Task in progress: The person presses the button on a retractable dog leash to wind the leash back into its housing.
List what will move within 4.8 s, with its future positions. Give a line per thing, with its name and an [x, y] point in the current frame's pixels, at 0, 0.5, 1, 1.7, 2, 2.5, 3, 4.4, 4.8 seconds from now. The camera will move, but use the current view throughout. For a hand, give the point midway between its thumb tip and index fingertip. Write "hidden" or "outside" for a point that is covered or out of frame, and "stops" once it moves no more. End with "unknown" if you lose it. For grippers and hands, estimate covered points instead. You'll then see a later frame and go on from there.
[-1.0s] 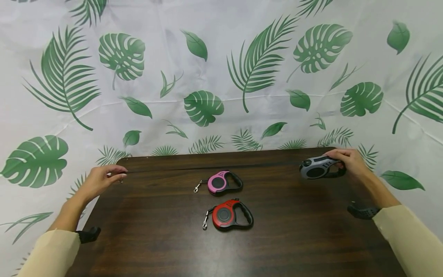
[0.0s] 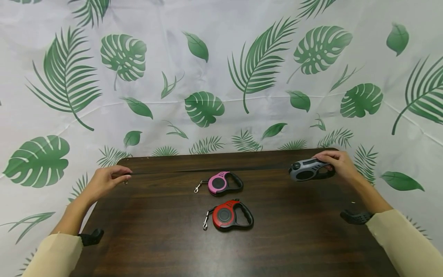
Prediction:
gray retractable dog leash: [311, 170] [306, 171] [302, 171] [296, 172] [293, 174] [288, 174] [282, 174] [268, 177] [262, 179]
left hand: [133, 175] [136, 175] [140, 175] [146, 174] [148, 174] [153, 175] [159, 176] [171, 178] [177, 178]
right hand: [318, 157] [313, 157] [310, 158] [304, 159] [301, 160] [296, 161] [290, 162] [276, 165] [271, 165]

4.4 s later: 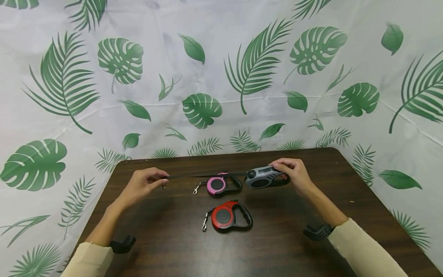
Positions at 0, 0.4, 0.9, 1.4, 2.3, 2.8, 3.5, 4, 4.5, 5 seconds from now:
gray retractable dog leash: [266, 178] [260, 179] [255, 180] [251, 182] [244, 183] [241, 184] [237, 184] [233, 184] stops
left hand: [170, 180] [175, 180] [179, 181] [187, 182] [198, 184] [203, 185] [210, 185] [213, 185] [217, 186] [219, 187]
right hand: [274, 165] [269, 166] [263, 167] [259, 169] [251, 170] [248, 171] [243, 172] stops

